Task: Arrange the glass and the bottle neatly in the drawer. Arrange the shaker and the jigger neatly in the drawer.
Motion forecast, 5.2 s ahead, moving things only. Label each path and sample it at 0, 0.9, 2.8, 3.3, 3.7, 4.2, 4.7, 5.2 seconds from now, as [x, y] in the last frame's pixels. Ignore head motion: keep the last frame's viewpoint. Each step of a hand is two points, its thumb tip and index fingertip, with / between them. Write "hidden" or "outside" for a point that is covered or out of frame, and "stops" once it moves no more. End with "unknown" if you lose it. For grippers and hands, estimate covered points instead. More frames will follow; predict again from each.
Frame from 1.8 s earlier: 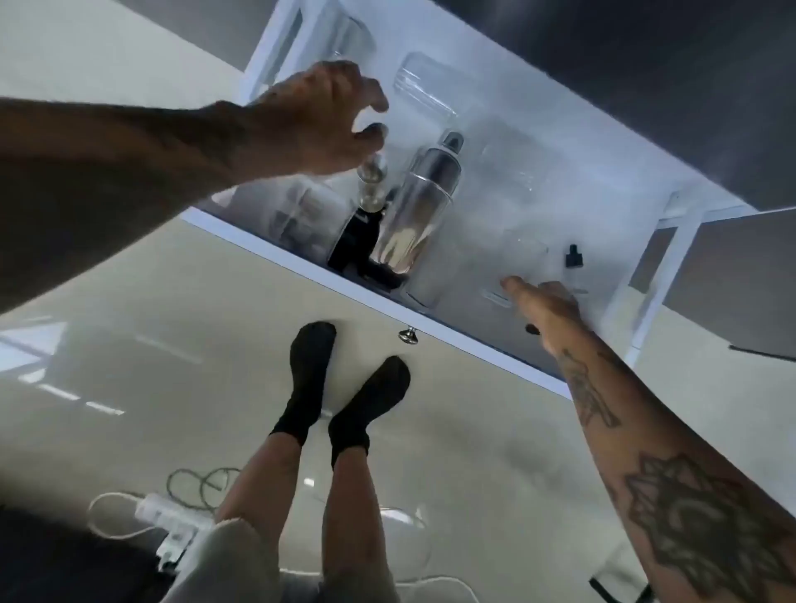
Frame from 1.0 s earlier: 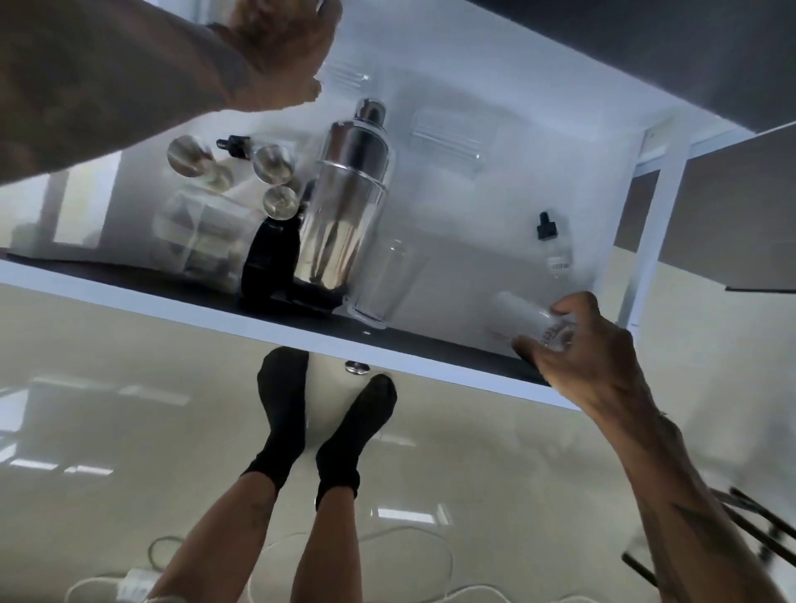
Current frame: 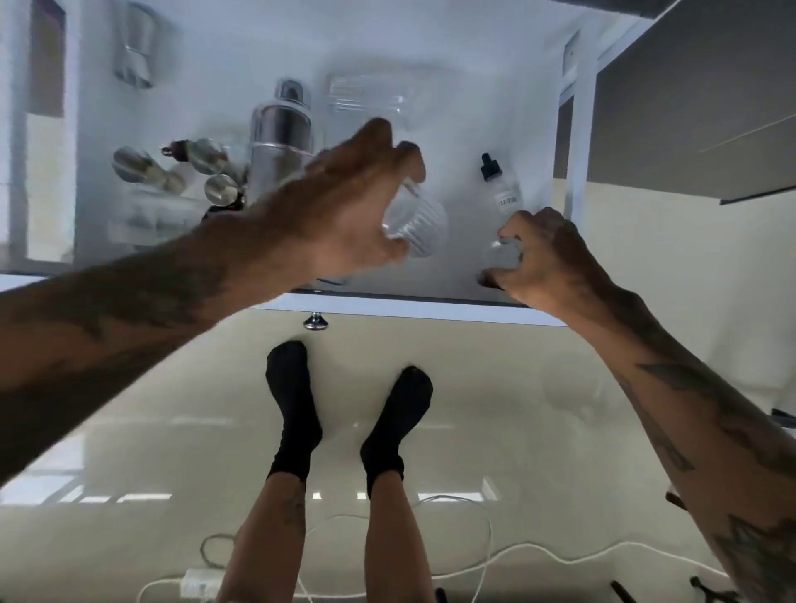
ribbed clear glass: hidden [502, 257] [501, 273] stops
ribbed clear glass: [335, 250] [335, 250] [335, 250] [335, 250] [507, 210] stops
ribbed clear glass: [371, 99] [371, 99] [403, 116] [394, 128] [437, 201] stops
steel cocktail shaker: [280, 155] [280, 155] [280, 155] [280, 155] [280, 155] [280, 155] [280, 155] [254, 180]
clear jar with black lid: [162, 224] [162, 224] [162, 224] [162, 224] [162, 224] [162, 224] [162, 224] [136, 236]
clear dropper bottle with black cap: [499, 184] [499, 184] [494, 116] [483, 123] stops

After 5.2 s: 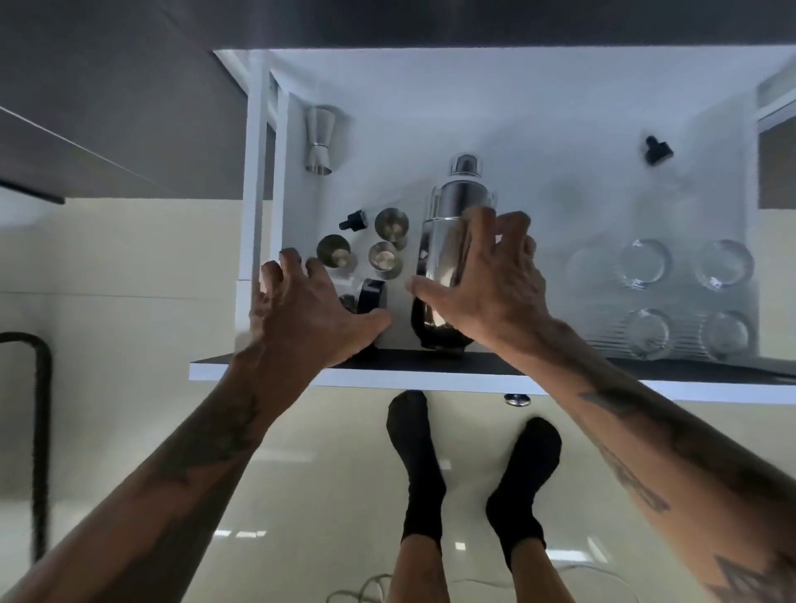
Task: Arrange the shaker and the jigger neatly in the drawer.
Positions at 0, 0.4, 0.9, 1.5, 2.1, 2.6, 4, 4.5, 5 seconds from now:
steel cocktail shaker: [450, 255] [480, 251] [476, 315] [487, 320] [504, 322] stops
steel jigger: [335, 252] [335, 252] [335, 252] [335, 252] [339, 238] [434, 191] [487, 267] stops
steel jigger: [392, 225] [392, 225] [392, 225] [392, 225] [406, 227] [548, 251] [545, 269] [535, 269] [535, 269]
small steel jigger: [384, 257] [384, 257] [384, 257] [384, 257] [384, 257] [384, 257] [435, 266] [453, 270] [453, 270]
left hand: [387, 310]/[319, 265] [369, 305]/[328, 278] [322, 300]/[332, 245] [294, 310]/[341, 274] [354, 254]/[348, 232] [457, 204]/[441, 171] [430, 274]/[432, 261] [353, 178]/[350, 159] [346, 143]/[336, 153]
right hand: [408, 282]/[464, 220] [451, 262]/[499, 229] [493, 339]/[459, 271] [481, 346]/[457, 282] [409, 223]/[401, 209] [540, 267]/[540, 247] [547, 264]/[531, 254] [534, 262]/[527, 227] [540, 247]/[540, 213]

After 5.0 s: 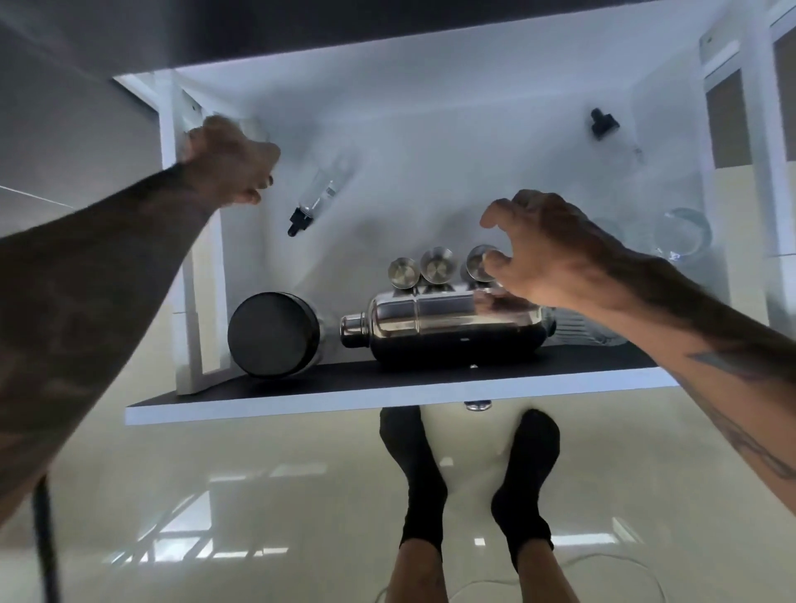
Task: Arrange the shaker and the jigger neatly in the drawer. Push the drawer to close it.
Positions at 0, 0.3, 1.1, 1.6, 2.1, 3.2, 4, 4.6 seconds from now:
steel jigger: [252, 139] [307, 159] [374, 273] stops
clear dropper bottle with black cap: [614, 137] [614, 137] [614, 137] [600, 145] [452, 213] [460, 243] stops
clear dropper bottle with black cap: [317, 199] [317, 199] [317, 199] [342, 241] [409, 219] [423, 246] stops
white drawer with dark front: [466, 244] [466, 244] [466, 244] [466, 244] [466, 244] [466, 244] [459, 251] [445, 126]
left hand: [276, 155]/[268, 166] [312, 182]/[314, 175] [316, 251]/[344, 222] [359, 235]/[356, 216] [411, 232]/[406, 202] [430, 282]/[417, 253] [486, 473]/[448, 395] [464, 318]/[430, 244]
right hand: [482, 239]/[480, 203] [483, 238]/[483, 201] [489, 208]/[493, 193] [599, 166]/[599, 122] [456, 229]/[433, 206] [513, 236]/[506, 201] [502, 463]/[533, 385] [464, 311]/[515, 229]

